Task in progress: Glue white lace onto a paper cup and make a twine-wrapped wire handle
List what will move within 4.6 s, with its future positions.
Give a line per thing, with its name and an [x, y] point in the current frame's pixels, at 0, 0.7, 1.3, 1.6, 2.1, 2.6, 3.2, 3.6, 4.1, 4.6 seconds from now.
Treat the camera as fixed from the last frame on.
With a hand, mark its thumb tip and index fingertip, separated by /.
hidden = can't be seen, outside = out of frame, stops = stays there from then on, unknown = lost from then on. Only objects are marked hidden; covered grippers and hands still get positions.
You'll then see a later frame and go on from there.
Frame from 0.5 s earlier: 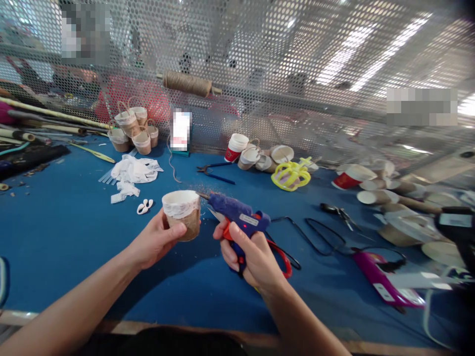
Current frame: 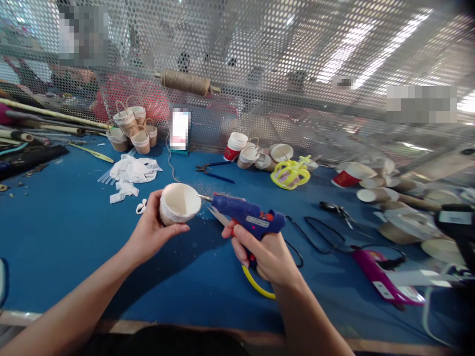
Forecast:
twine-wrapped paper cup with white lace: [179, 205] [191, 230] [188, 233] [186, 235] [181, 238] [188, 219] [183, 213] [181, 210] [180, 210] [179, 207]
blue hot glue gun: [249, 217] [258, 213] [251, 216] [256, 220] [249, 222] [263, 212] [251, 221] stops
left hand: [189, 225]/[171, 195] [173, 238]/[198, 227] [167, 235]/[197, 231] [169, 224]/[200, 238] [168, 210]/[194, 255] [194, 241]/[190, 206] [182, 223]/[179, 196] [180, 221]/[174, 191] [178, 218]/[173, 187] [177, 218]/[173, 186]
right hand: [231, 224]/[224, 234] [245, 224]/[236, 233] [245, 230]/[237, 240] [247, 236]/[239, 244] [238, 235]/[238, 245] [250, 221]/[242, 233] [234, 232]/[235, 236] [231, 233]/[232, 237] [231, 236]/[235, 242] [231, 237]/[232, 244]

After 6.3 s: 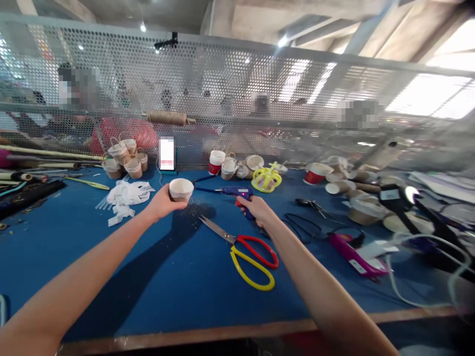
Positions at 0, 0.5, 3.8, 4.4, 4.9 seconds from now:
twine-wrapped paper cup with white lace: [181, 192] [192, 193] stops
thin metal wires: hidden hidden hidden [194, 165] [193, 196]
right hand: [234, 198]/[238, 204] [237, 201]/[241, 208] [230, 189]/[231, 189] [191, 159]/[189, 162] [196, 213]/[196, 207]

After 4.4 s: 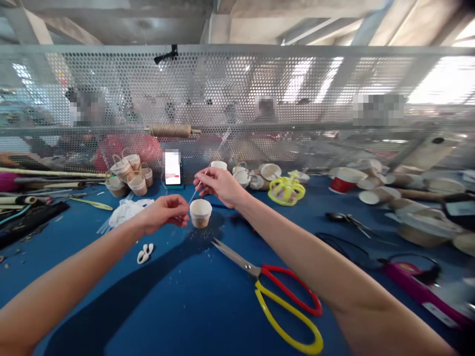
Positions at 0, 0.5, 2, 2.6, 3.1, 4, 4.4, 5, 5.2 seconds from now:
thin metal wires: [200, 184] [201, 223] [208, 220] [207, 226] [206, 225] [204, 238] stops
left hand: [192, 208]/[184, 210] [206, 262]/[201, 264] [207, 260]/[203, 261] [208, 245]/[202, 248] [211, 250]/[204, 255] [210, 251]/[206, 257] [207, 252]/[203, 258] [209, 253]/[204, 260] [209, 253]/[207, 257]
right hand: [197, 176]/[195, 180] [207, 245]/[206, 236] [203, 231]/[203, 235] [204, 231]/[204, 234] [207, 233]/[196, 228] [201, 241]/[203, 246] [198, 242]/[201, 249] [201, 239]/[204, 243] [197, 243]/[204, 246]

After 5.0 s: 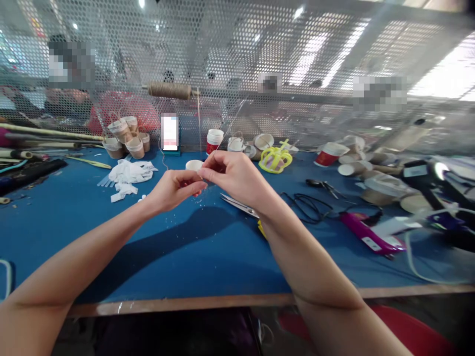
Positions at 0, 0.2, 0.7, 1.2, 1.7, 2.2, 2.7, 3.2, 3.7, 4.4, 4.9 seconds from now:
left hand: [206, 185]/[201, 193] [205, 185]/[203, 191] [205, 184]/[202, 190] [206, 183]/[201, 191] [207, 186]/[205, 191] [206, 188]/[204, 193] [204, 178]/[204, 185] [199, 183]/[198, 199] [199, 176]/[190, 183] [199, 177]/[189, 186] [201, 172]/[196, 184]
right hand: [199, 170]/[202, 176] [196, 173]/[201, 179] [197, 173]/[201, 179] [197, 173]/[200, 179] [198, 175]/[201, 180] [199, 173]/[200, 178] [200, 169]/[203, 174] [196, 175]/[202, 180] [193, 166]/[200, 171] [196, 168]/[202, 174] [198, 159]/[204, 168]

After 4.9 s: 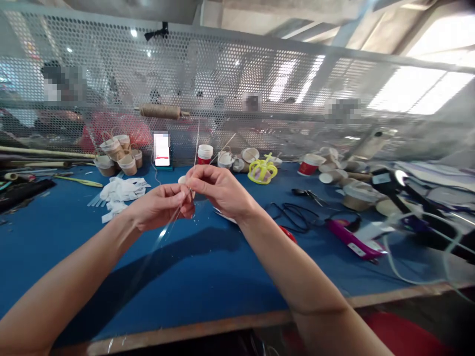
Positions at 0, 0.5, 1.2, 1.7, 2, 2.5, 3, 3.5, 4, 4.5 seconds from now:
thin metal wires: [189, 190] [191, 186] [193, 203] [194, 208] [194, 203] stops
left hand: [190, 192]/[186, 203] [188, 185]/[188, 195] [183, 201]/[191, 212] [190, 212]/[189, 227] [193, 214]/[181, 219] [193, 213]/[199, 224] [192, 214]/[185, 220] [196, 211]/[190, 226] [193, 208]/[198, 218] [206, 216]/[191, 225]
right hand: [188, 180]/[193, 188] [190, 175]/[196, 181] [195, 192]/[197, 195] [196, 199]/[201, 204] [192, 197]/[197, 200] [200, 196]/[199, 198] [194, 195]/[198, 197] [199, 194]/[198, 198] [202, 191]/[203, 196] [197, 193]/[200, 196]

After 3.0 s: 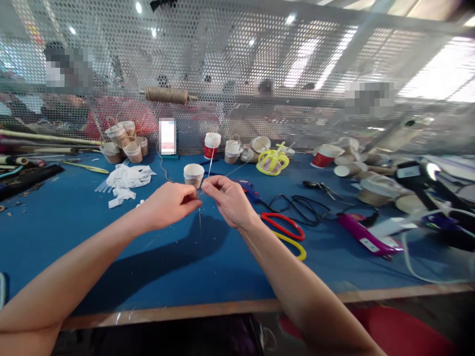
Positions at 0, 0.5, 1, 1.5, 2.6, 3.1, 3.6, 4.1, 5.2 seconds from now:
left hand: [199, 202]/[191, 208] [203, 199]/[197, 214] [200, 196]/[205, 206] [213, 205]/[198, 213] [197, 200]/[203, 207] [204, 203]/[194, 211] [201, 201]/[203, 211] [207, 200]/[202, 210] [211, 207]/[198, 216]
right hand: [201, 183]/[205, 185] [206, 182]/[206, 186] [210, 179]/[210, 184] [204, 181]/[207, 185] [208, 179]/[211, 186] [204, 180]/[209, 187] [209, 179]/[212, 185] stops

